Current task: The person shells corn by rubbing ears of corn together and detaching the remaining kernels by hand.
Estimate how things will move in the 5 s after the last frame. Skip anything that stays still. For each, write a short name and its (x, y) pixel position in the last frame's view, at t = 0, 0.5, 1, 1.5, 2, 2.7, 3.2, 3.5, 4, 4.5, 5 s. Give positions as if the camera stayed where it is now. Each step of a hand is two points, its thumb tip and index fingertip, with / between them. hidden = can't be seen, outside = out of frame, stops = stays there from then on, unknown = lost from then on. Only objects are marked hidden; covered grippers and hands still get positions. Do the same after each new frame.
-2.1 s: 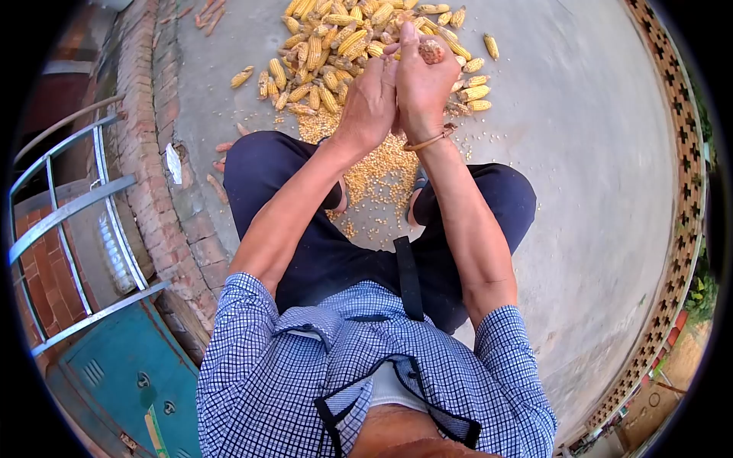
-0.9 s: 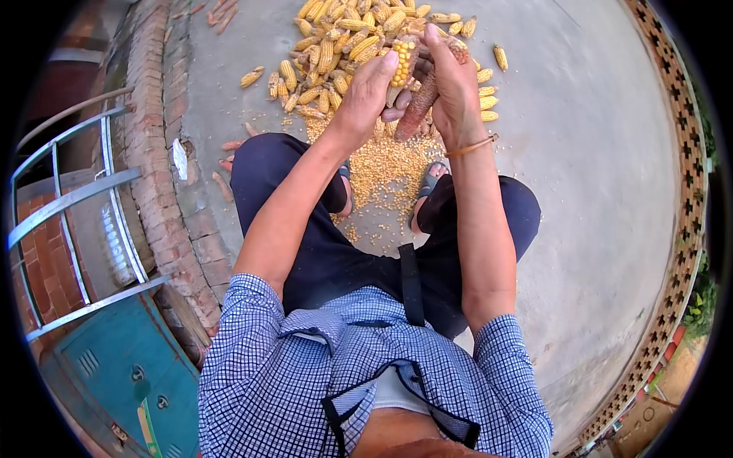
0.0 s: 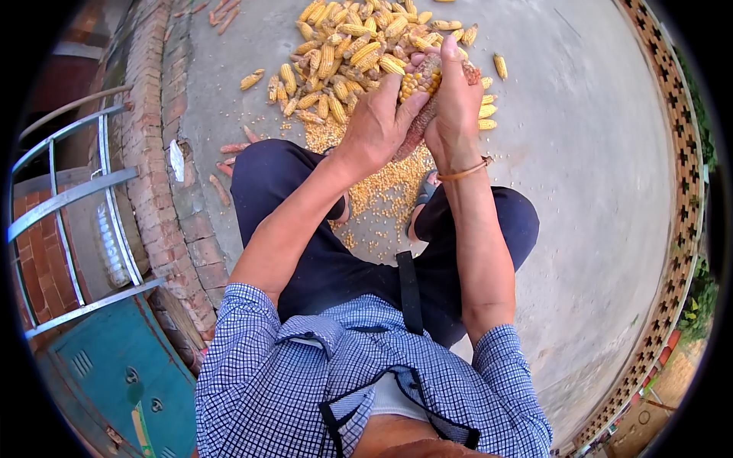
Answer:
partly shelled yellow corn ear: (420, 81) (412, 78) (419, 90) (420, 72) (423, 84) (417, 95) (415, 81) (412, 83) (408, 91) (406, 107) (418, 104)
bare reddish corn cob: (427, 112) (426, 106) (466, 75) (433, 110) (465, 77) (461, 74) (437, 106) (433, 95) (436, 103) (441, 78) (463, 71)
left hand: (425, 96)/(411, 90) (418, 90)/(401, 71) (431, 104)/(419, 90) (418, 87)/(416, 92) (433, 99)/(416, 70) (429, 110)/(410, 87) (419, 95)/(410, 99) (417, 91)/(414, 94) (420, 112)/(401, 85) (414, 123)/(400, 104) (433, 119)/(419, 105)
right hand: (453, 41)/(429, 52) (443, 42)/(417, 50) (448, 42)/(432, 61) (446, 40)/(418, 45) (448, 46)/(425, 56) (439, 40)/(424, 55) (455, 42)/(422, 52) (438, 40)/(412, 49) (423, 44)/(410, 66) (416, 52)/(415, 76) (434, 41)/(428, 69)

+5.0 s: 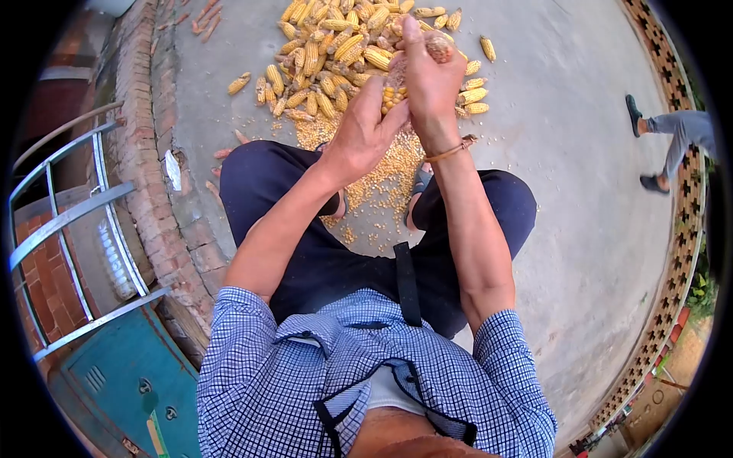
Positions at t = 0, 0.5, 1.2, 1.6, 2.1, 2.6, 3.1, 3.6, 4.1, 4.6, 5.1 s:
partly shelled yellow corn ear: (394, 89) (377, 68) (381, 69) (364, 63) (367, 62) (360, 69) (374, 67) (366, 62) (369, 65) (364, 71) (365, 71)
bare reddish corn cob: (436, 50) (409, 88) (414, 89) (415, 88) (418, 86) (417, 92) (422, 82) (417, 85) (422, 78) (422, 90) (418, 90)
left hand: (410, 102)/(395, 90) (375, 65)/(386, 74) (372, 70)/(398, 80) (362, 65)/(379, 65) (372, 73)/(383, 67) (346, 55)/(382, 77) (370, 71)/(384, 73) (373, 71)/(378, 69) (376, 82)/(371, 78) (357, 58)/(384, 87) (362, 68)/(378, 77)
right hand: (402, 24)/(400, 52) (409, 19)/(387, 30) (410, 22)/(390, 38) (384, 56)/(376, 43) (390, 66)/(379, 47) (387, 62)/(378, 40) (390, 67)/(383, 46) (381, 63)/(377, 48) (389, 71)/(379, 47) (389, 64)/(377, 47) (386, 60)/(374, 46)

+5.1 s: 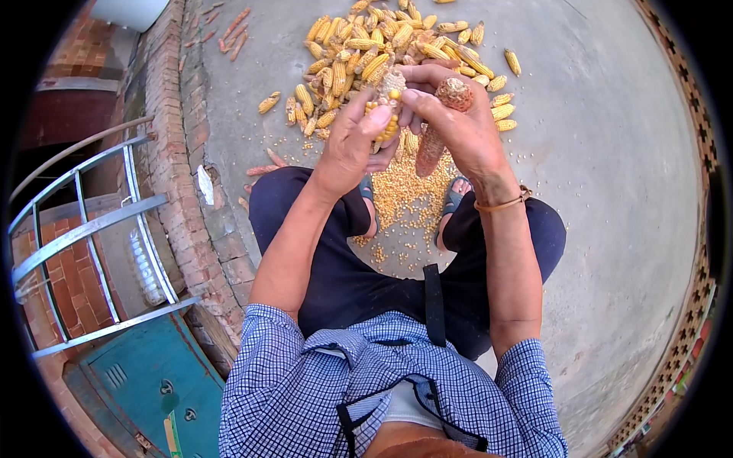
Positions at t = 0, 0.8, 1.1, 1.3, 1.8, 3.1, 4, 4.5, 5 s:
partly shelled yellow corn ear: (387, 105) (381, 107) (377, 110) (376, 110) (381, 100) (357, 83) (363, 93) (377, 106) (375, 102)
bare reddish corn cob: (441, 124) (440, 126) (440, 125) (441, 126) (439, 118) (421, 116) (407, 132) (396, 150) (423, 150)
left hand: (384, 104)/(402, 109) (374, 99)/(401, 121) (357, 95)/(401, 125) (353, 93)/(400, 126) (395, 115)/(383, 106) (372, 97)/(369, 77) (349, 95)/(362, 76) (363, 106)/(374, 88) (351, 96)/(368, 73)
right hand: (407, 94)/(395, 79) (406, 97)/(393, 84) (407, 94)/(395, 81) (404, 94)/(394, 80) (406, 103)/(395, 81) (372, 122)/(376, 86) (383, 129)/(384, 86) (399, 139)/(392, 95) (380, 130)/(376, 107)

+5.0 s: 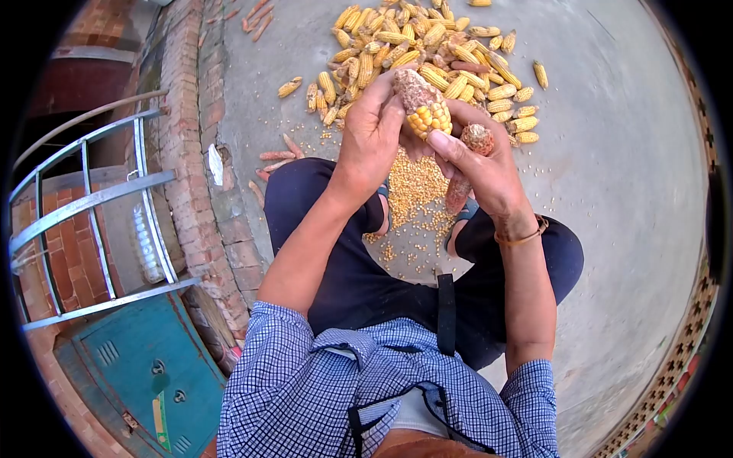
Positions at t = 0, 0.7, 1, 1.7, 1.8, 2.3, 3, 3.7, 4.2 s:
bare reddish corn cob: (467, 164) (448, 156) (443, 159) (441, 156) (453, 153) (439, 155) (467, 142) (448, 148) (446, 158)
left hand: (397, 94)/(415, 72) (403, 94)/(411, 61) (403, 94)/(428, 70) (411, 93)/(437, 74) (413, 92)/(438, 76) (424, 102)/(446, 86) (405, 98)/(434, 76) (424, 99)/(437, 73) (425, 101)/(448, 88)
right hand: (428, 137)/(421, 110) (415, 137)/(431, 89) (417, 138)/(437, 94) (424, 140)/(443, 102) (427, 136)/(447, 98) (430, 140)/(444, 105) (424, 126)/(439, 99) (429, 133)/(448, 98) (441, 143)/(445, 104)

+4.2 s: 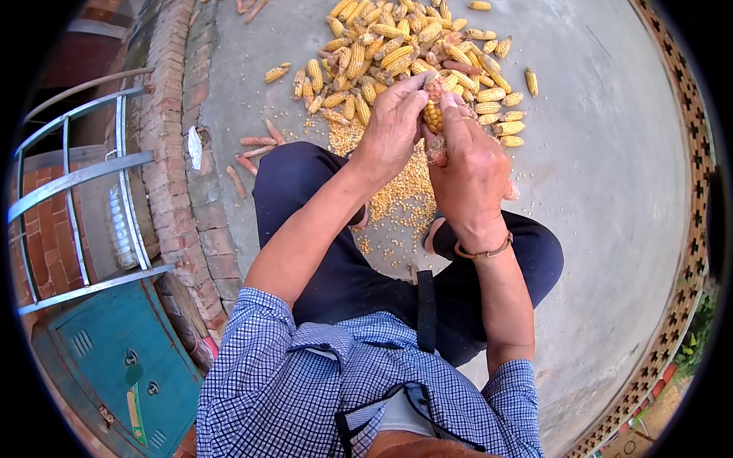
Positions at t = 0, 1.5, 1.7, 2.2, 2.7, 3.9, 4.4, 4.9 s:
partly shelled yellow corn ear: (434, 103) (475, 77) (477, 76) (500, 75) (501, 74) (496, 74) stops
bare reddish corn cob: (441, 155) (475, 156) (475, 158) (489, 157) stops
few pale corn kernels: hidden (398, 93) (403, 90) (410, 97) (401, 107) (408, 116) (417, 119) (419, 126)
left hand: (426, 95)/(449, 84) (377, 62)/(423, 53) (395, 84)/(423, 55) (405, 95)/(431, 61) (396, 84)/(425, 62) (385, 76)/(430, 65) (414, 111)/(435, 65) unknown
right hand: (437, 138)/(446, 100) (493, 101)/(472, 82) (496, 99)/(477, 81) (518, 95)/(498, 85) (519, 94)/(498, 79) (512, 94)/(493, 81) (512, 94)/(492, 79) unknown

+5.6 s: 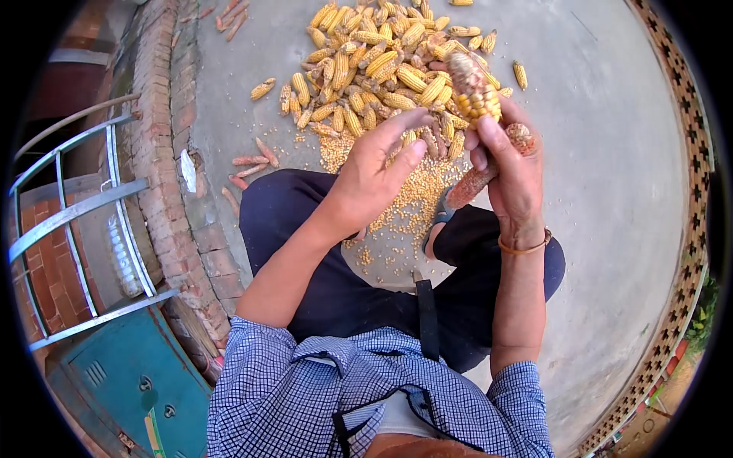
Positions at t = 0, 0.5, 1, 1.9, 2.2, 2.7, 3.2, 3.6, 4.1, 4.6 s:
partly shelled yellow corn ear: (473, 88) (429, 128) (440, 119) (452, 132) (453, 130) (464, 138) (477, 138) (471, 132) (468, 127) (475, 132)
bare reddish corn cob: (484, 173) (494, 159) (490, 171) (491, 139) (496, 134) (513, 124) (534, 129) (495, 145) (509, 126) (524, 116)
left hand: (417, 138)/(422, 107) (411, 128)/(409, 104) (425, 140)/(425, 118) (456, 156)/(438, 152) (462, 151)/(443, 157) (468, 168)/(448, 162) (478, 160)/(475, 147) (469, 142)/(478, 157) (476, 142)/(456, 152) (477, 150)/(474, 163)
right hand: (480, 121)/(473, 91) (444, 159)/(447, 114) (470, 129)/(464, 104) (472, 103)/(456, 99) (476, 94)/(459, 86) (492, 80)/(465, 97) (525, 79)/(494, 108) (524, 85)/(487, 91) (492, 85)/(470, 90) (498, 83)/(482, 105)

